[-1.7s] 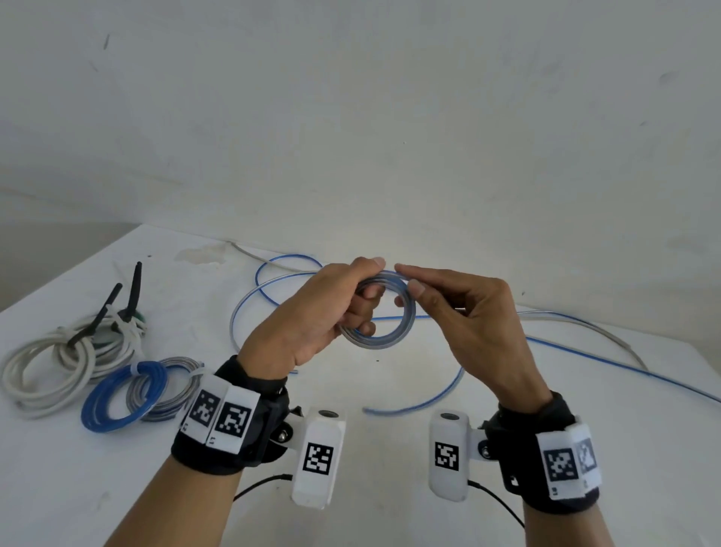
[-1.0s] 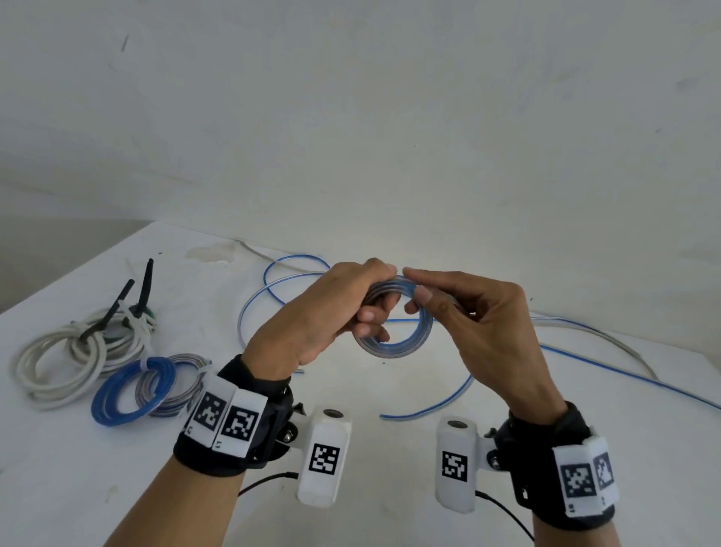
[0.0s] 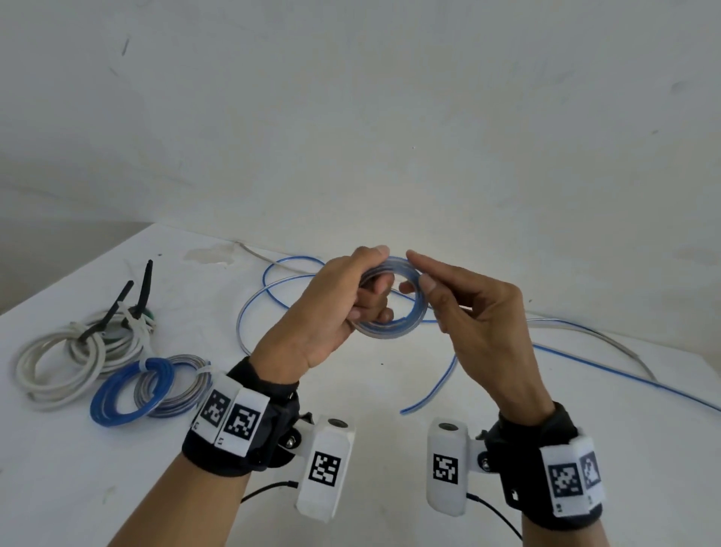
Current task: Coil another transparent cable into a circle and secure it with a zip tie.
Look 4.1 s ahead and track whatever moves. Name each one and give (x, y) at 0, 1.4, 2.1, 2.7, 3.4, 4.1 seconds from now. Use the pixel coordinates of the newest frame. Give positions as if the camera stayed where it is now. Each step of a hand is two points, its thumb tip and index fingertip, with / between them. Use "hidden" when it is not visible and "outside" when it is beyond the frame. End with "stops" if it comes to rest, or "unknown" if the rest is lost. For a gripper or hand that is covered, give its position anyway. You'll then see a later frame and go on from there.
transparent blue-striped cable: (390, 298) (373, 311) (378, 292) (383, 299) (387, 266) (412, 262)
left hand: (383, 249)/(377, 290) (359, 267)/(369, 305) (356, 253)/(373, 283) (374, 278)/(379, 281) (368, 243)/(378, 246) (386, 241)/(399, 250)
right hand: (427, 280)/(414, 254) (406, 289)/(392, 264) (406, 282)/(407, 250) (424, 283)/(414, 263) (433, 265)/(428, 243) (438, 268)/(456, 259)

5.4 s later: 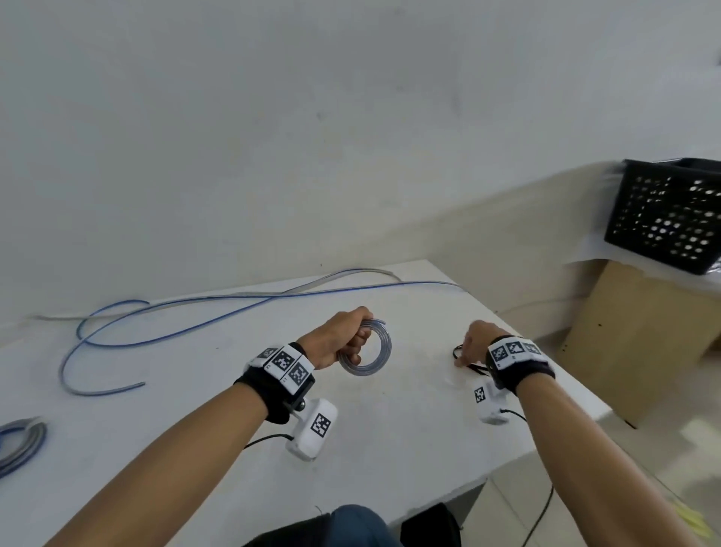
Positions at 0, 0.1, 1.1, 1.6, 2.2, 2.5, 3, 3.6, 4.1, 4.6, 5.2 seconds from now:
transparent blue-striped cable: (367, 347) (366, 347) (323, 327) (206, 317) (160, 310) (151, 299) (153, 300) (158, 304) (173, 307) (202, 319) (208, 327)
black zip tie: (460, 354) (462, 353) (388, 292) (218, 289) (153, 291) (162, 304) (175, 306) (179, 298) (189, 293) (217, 286) (224, 288)
left hand: (370, 317)/(358, 330) (368, 316)/(354, 330) (326, 295)/(308, 310) (197, 294)/(190, 311) (143, 296)/(155, 302) (138, 281)/(153, 283) (153, 280)/(166, 283) (161, 280)/(172, 284) (177, 286)/(185, 291) (209, 294)/(207, 311) (219, 301)/(209, 317)
right hand: (454, 368)/(469, 356) (460, 376)/(474, 358) (387, 260)/(383, 262) (223, 264)/(217, 263) (176, 273)/(171, 272) (170, 279)/(171, 282) (180, 282)/(178, 288) (181, 280)/(184, 282) (191, 279)/(188, 281) (221, 263)/(223, 269) (231, 268)/(229, 272)

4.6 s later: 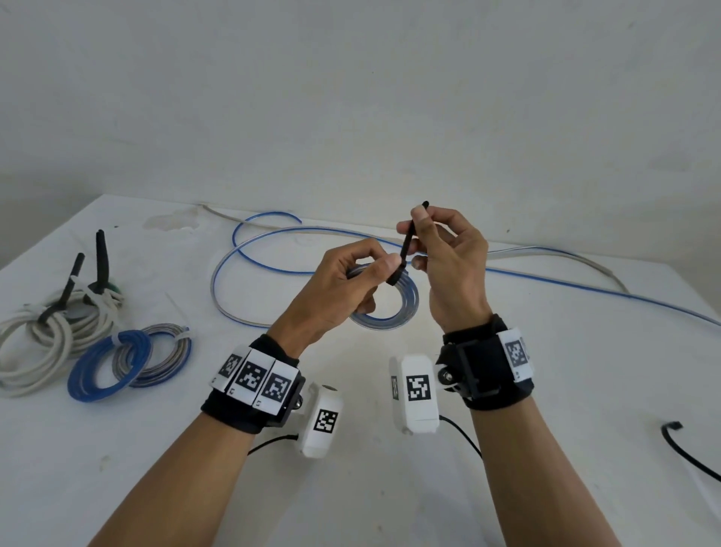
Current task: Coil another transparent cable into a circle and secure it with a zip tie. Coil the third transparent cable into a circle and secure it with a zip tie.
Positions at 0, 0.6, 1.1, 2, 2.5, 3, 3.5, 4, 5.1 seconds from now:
transparent blue-striped cable: (385, 298) (389, 311) (382, 307) (254, 327) (65, 372) (63, 393) (82, 394) (96, 386) (96, 386)
black zip tie: (407, 246) (415, 251) (404, 248) (266, 229) (107, 281) (95, 313) (103, 329) hidden (70, 329)
transparent blue-striped cable: (304, 273) (304, 273) (304, 273) (304, 273) (304, 273) (304, 273) (304, 273) (346, 300) (448, 183)
left hand: (396, 256)/(388, 281) (404, 269)/(389, 291) (399, 260)/(379, 290) (260, 306)/(271, 308) (58, 352)/(87, 344) (65, 386)/(54, 380) (72, 385)/(63, 368) (116, 272)/(100, 252) (342, 199)/(337, 217)
right hand: (420, 211)/(418, 220) (428, 221)/(425, 228) (407, 228)/(391, 239) (245, 220)/(264, 242) (119, 330)/(138, 331) (109, 350)/(140, 349) (113, 352)/(153, 343) (227, 271)/(233, 291) (469, 206)/(452, 207)

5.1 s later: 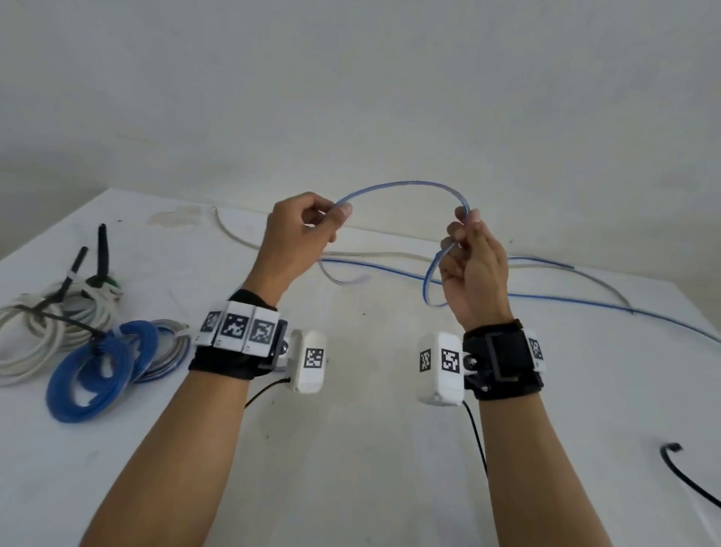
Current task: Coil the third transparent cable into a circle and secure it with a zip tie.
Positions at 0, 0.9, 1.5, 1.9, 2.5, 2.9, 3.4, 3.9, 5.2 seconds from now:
transparent blue-striped cable: (451, 189) (482, 160) (484, 118) (457, 191) (486, 207) (550, 176) (483, 170) (419, 231) (409, 321)
left hand: (344, 201)/(338, 220) (294, 134)/(307, 149) (284, 134)/(302, 158) (283, 140)/(300, 161) (289, 141)/(302, 163) (282, 147)/(297, 164) (269, 149)/(283, 169) (274, 143)/(284, 175) (348, 213)/(366, 220)
right hand: (471, 214)/(454, 214) (465, 197)/(444, 189) (485, 181)/(494, 176) (433, 206)/(391, 227) (365, 294)/(380, 293) (423, 212)/(404, 200) (520, 228)/(512, 234) (426, 182)/(419, 218) (402, 222)/(395, 215)

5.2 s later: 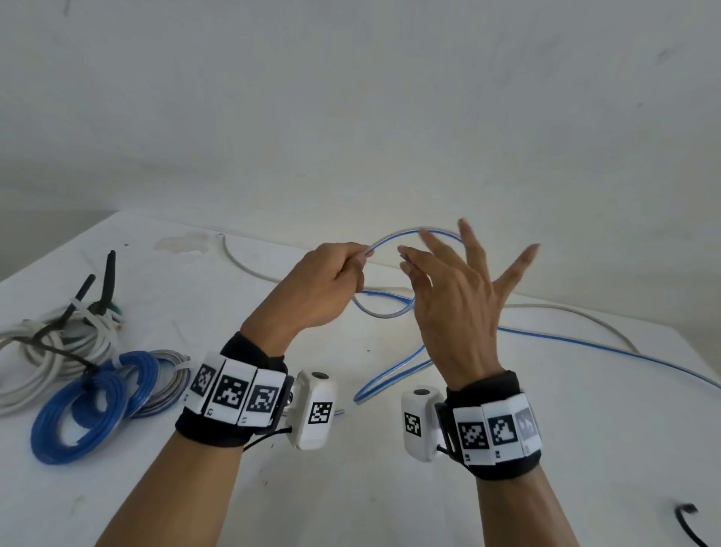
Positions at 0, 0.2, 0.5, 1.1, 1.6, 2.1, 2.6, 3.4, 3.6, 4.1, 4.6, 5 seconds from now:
transparent blue-striped cable: (411, 359) (408, 390) (396, 394) (390, 391) (378, 432) (380, 451) (386, 389) (392, 401) (383, 390) (395, 400) (395, 374) (390, 344)
left hand: (358, 253)/(374, 259) (353, 245)/(368, 229) (364, 243)/(372, 243) (364, 254)/(370, 251) (376, 275)/(384, 275) (359, 248)/(366, 240) (359, 228)/(367, 225) (361, 217)/(347, 252) (360, 212)/(350, 248) (386, 251)/(392, 285) (364, 222)/(355, 254) (339, 207)/(342, 239)
right hand: (411, 264)/(404, 256) (417, 265)/(416, 249) (402, 267)/(411, 266) (383, 285)/(385, 285) (381, 286)/(382, 287) (405, 262)/(400, 258) (411, 255)/(414, 256) (402, 251)/(397, 244) (402, 247)/(407, 249) (400, 266)/(398, 269) (413, 249)/(402, 234) (394, 251)/(398, 240)

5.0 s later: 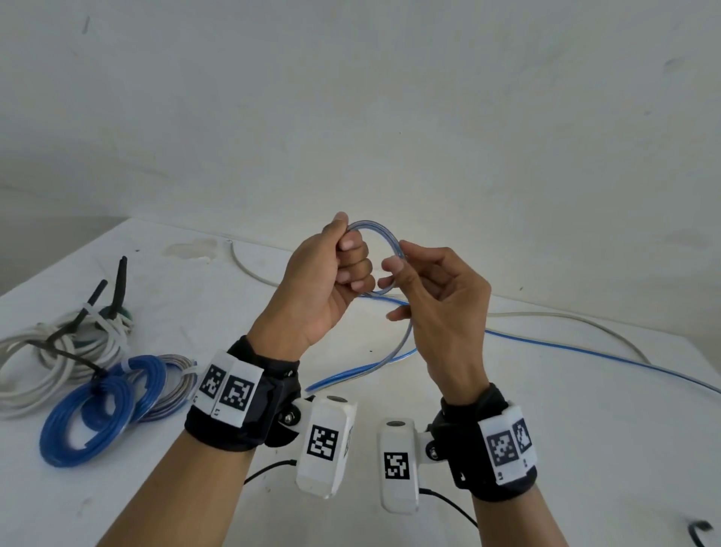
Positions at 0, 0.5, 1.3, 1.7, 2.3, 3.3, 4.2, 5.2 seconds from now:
transparent blue-striped cable: (394, 352) (419, 346) (421, 356) (407, 341) (393, 330) (382, 314) (378, 309) (377, 277)
left hand: (344, 215)/(347, 247) (390, 261)/(390, 254) (383, 249)/(389, 294) (363, 220)/(354, 260) (345, 206)/(347, 243) (397, 289)/(391, 291) (391, 249)/(383, 292) (370, 225)/(393, 265)
right hand: (398, 259)/(402, 248) (439, 246)/(445, 233) (393, 303)/(383, 264) (401, 270)/(397, 249) (395, 260)/(399, 241) (402, 291)/(405, 280) (395, 276)/(390, 275) (409, 264)/(412, 260)

